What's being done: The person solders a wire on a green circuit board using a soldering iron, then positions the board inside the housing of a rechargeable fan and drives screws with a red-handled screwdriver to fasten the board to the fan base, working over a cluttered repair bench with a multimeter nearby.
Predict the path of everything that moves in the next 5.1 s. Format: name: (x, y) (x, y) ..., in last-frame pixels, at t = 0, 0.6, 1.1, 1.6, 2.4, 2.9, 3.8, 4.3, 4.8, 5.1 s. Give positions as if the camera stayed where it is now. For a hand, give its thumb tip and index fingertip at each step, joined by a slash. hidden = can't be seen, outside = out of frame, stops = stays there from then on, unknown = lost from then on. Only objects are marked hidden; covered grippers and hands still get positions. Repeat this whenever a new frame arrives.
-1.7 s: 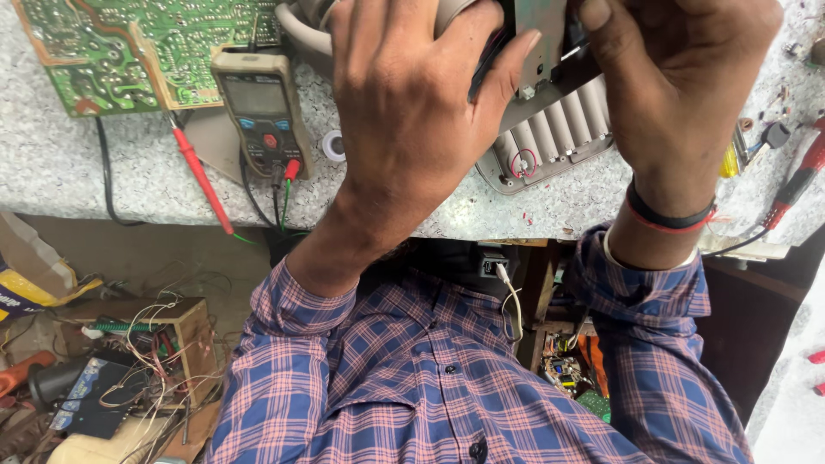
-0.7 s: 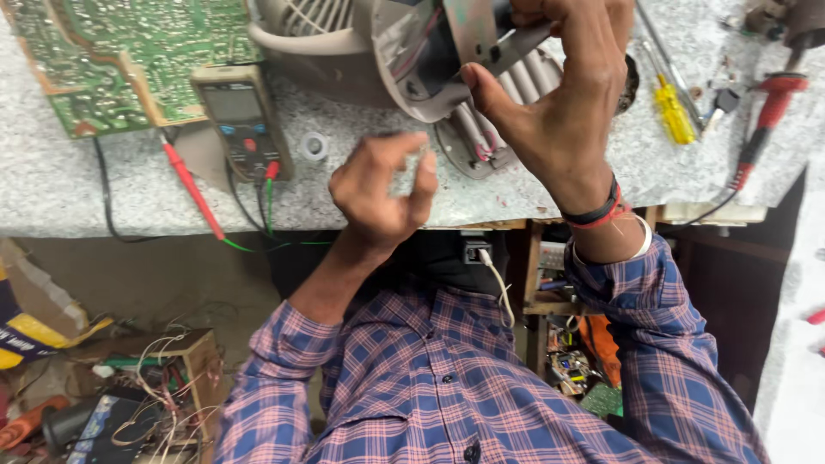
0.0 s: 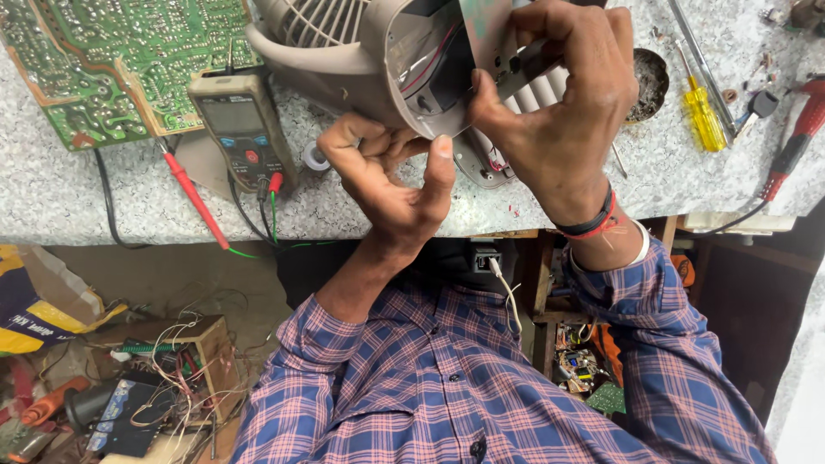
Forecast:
left hand: (444, 148)/(378, 127) (437, 156)/(350, 119) (447, 156)/(364, 118) (448, 158)/(367, 120) (454, 161)/(372, 125) (457, 166)/(374, 128) (457, 163)/(381, 131) (450, 155)/(372, 122) (463, 143)/(414, 95) (495, 131)/(492, 102)
right hand: (498, 73)/(522, 40) (491, 86)/(519, 50) (497, 84)/(529, 49) (487, 88)/(536, 34) (488, 89)/(530, 43) (490, 92)/(527, 43) (484, 86)/(522, 27) (501, 88)/(531, 27) (526, 67)/(526, 56) (521, 53)/(534, 57)

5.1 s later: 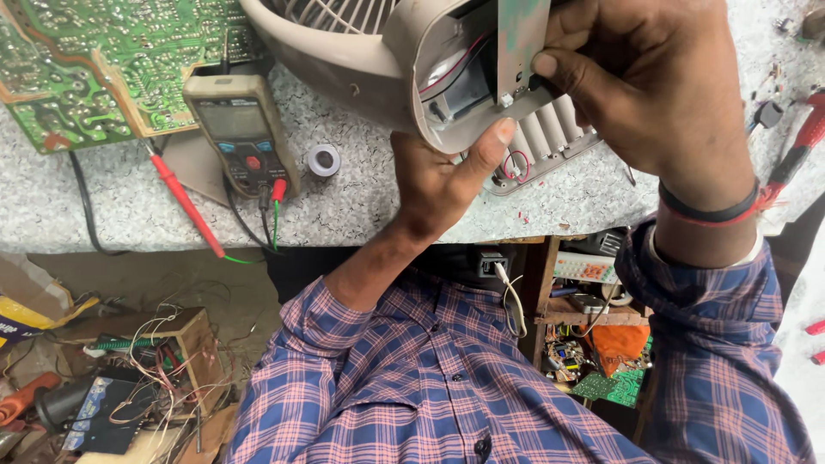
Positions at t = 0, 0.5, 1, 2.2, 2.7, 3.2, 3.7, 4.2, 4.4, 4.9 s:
right hand: (537, 55)/(552, 60) (539, 64)/(544, 53) (538, 65)/(546, 54) (530, 65)/(540, 51) (532, 69)/(540, 44) (537, 78)/(540, 38) (535, 79)/(539, 44) (528, 84)/(539, 36) (526, 91)/(542, 41) (525, 76)/(542, 44)

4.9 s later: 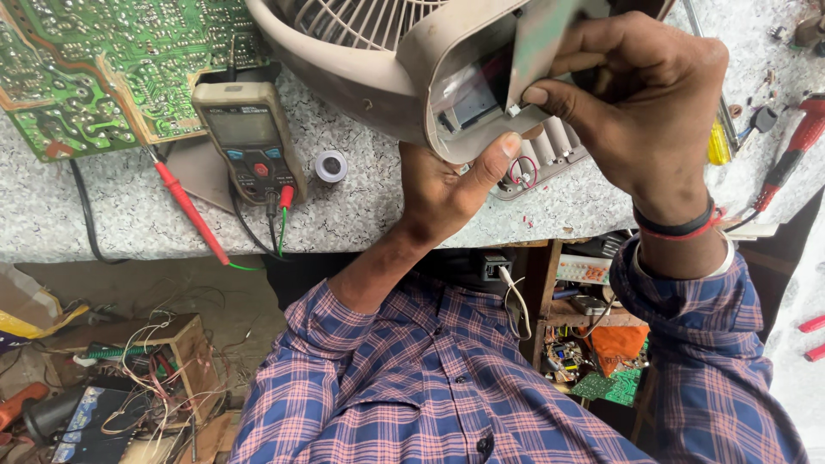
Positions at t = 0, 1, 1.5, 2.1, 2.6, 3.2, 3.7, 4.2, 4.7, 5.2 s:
beige rechargeable fan: (423, 63) (421, 61) (423, 61) (421, 58) (440, 93) (476, 14) (479, 26) (473, 24) (481, 22) (484, 26)
narrow green and brown circuit board: (539, 43) (544, 44) (539, 43) (537, 40) (532, 35) (533, 42) (531, 52) (529, 50) (605, 34) (582, 39)
left hand: (510, 143)/(504, 98) (506, 143)/(503, 116) (505, 143)/(502, 114) (506, 143)/(504, 112) (465, 140)/(444, 83) (521, 53)/outside (514, 50)/outside (506, 56)/outside (467, 37)/outside (470, 35)/outside
right hand: (529, 82)/(546, 50) (548, 70)/(554, 63) (549, 72)/(554, 65) (544, 64)/(554, 60) (546, 57)/(555, 58) (546, 68)/(557, 65) (542, 77)/(555, 69) (541, 78)/(553, 68) (588, 78)/(595, 70) (614, 69)/(623, 63)

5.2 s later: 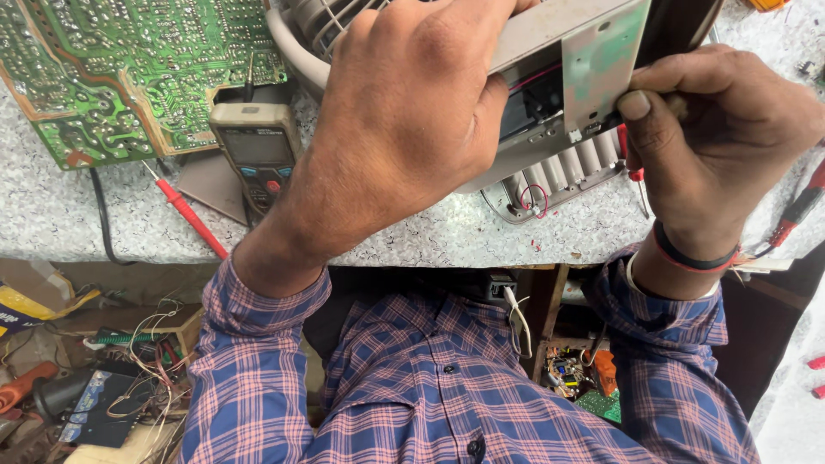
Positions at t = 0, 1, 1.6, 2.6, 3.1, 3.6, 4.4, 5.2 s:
beige rechargeable fan: (503, 54) (500, 50) (496, 48) (490, 54) (488, 52) (489, 48) (477, 85) (459, 76)
narrow green and brown circuit board: (602, 64) (572, 69) (558, 82) (544, 80) (542, 79) (549, 78) (574, 59) (570, 64)
left hand: (488, 61)/outside (481, 67)/outside (496, 65)/outside (531, 74)/(525, 8) (526, 71)/(517, 16) (507, 67)/(513, 16) (495, 63)/outside (489, 61)/(569, 37)
right hand: (632, 97)/(643, 90) (609, 92)/(625, 75) (597, 103)/(615, 75) (568, 96)/(597, 71) (559, 97)/(583, 71) (568, 105)/(581, 74) (584, 88)/(597, 67) (579, 87)/(593, 72)

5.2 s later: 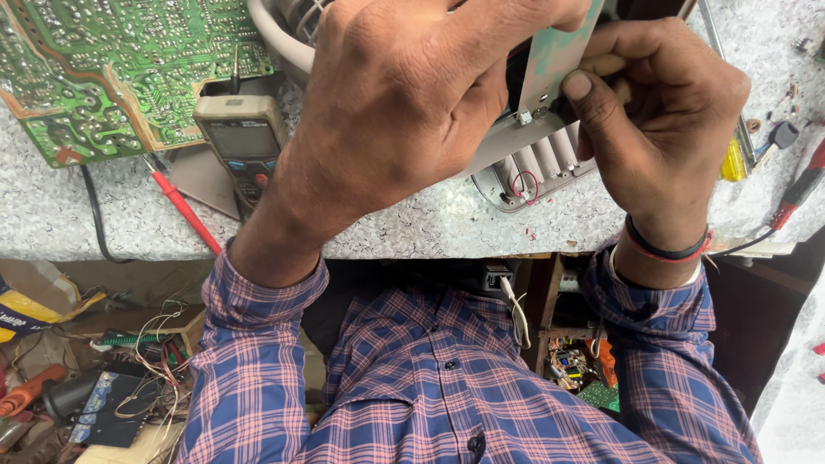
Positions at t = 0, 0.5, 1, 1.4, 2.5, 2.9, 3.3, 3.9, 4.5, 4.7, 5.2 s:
narrow green and brown circuit board: (558, 46) (558, 49) (556, 47) (553, 51) (545, 58) (541, 60) (539, 62) (537, 64) (556, 54) (547, 57) (545, 57)
right hand: (570, 72)/(583, 55) (569, 69)/(584, 57) (569, 71)/(584, 51) (567, 69)/(581, 50) (558, 76)/(575, 53) (554, 78)/(573, 61) (553, 80)/(569, 65) (552, 79)/(565, 68) (563, 76)/(582, 58) (558, 79)/(575, 64) (557, 77)/(574, 62)

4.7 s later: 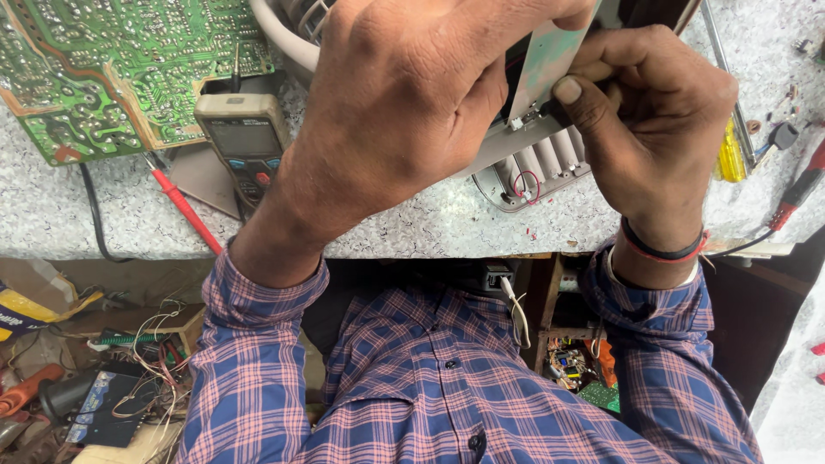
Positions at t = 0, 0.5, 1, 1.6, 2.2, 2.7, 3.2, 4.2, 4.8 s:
beige rechargeable fan: (446, 62) (447, 62) (450, 61) (450, 63) (451, 63) (450, 63) (452, 61) (454, 56) (473, 50)
left hand: (486, 40)/(558, 12) (491, 38)/(558, 14) (491, 36)/(556, 21) (484, 39)/(553, 24) (486, 39)/(552, 24) (501, 36)/(552, 23) (519, 30)/(552, 17) (522, 19)/outside (518, 29)/outside
right hand: (559, 79)/(576, 64) (558, 77)/(575, 62) (553, 80)/(570, 69) (549, 81)/(564, 66) (551, 80)/(565, 62) (549, 81)/(562, 62) (551, 83)/(574, 52) (509, 60)/(568, 30) (507, 66)/(565, 33)

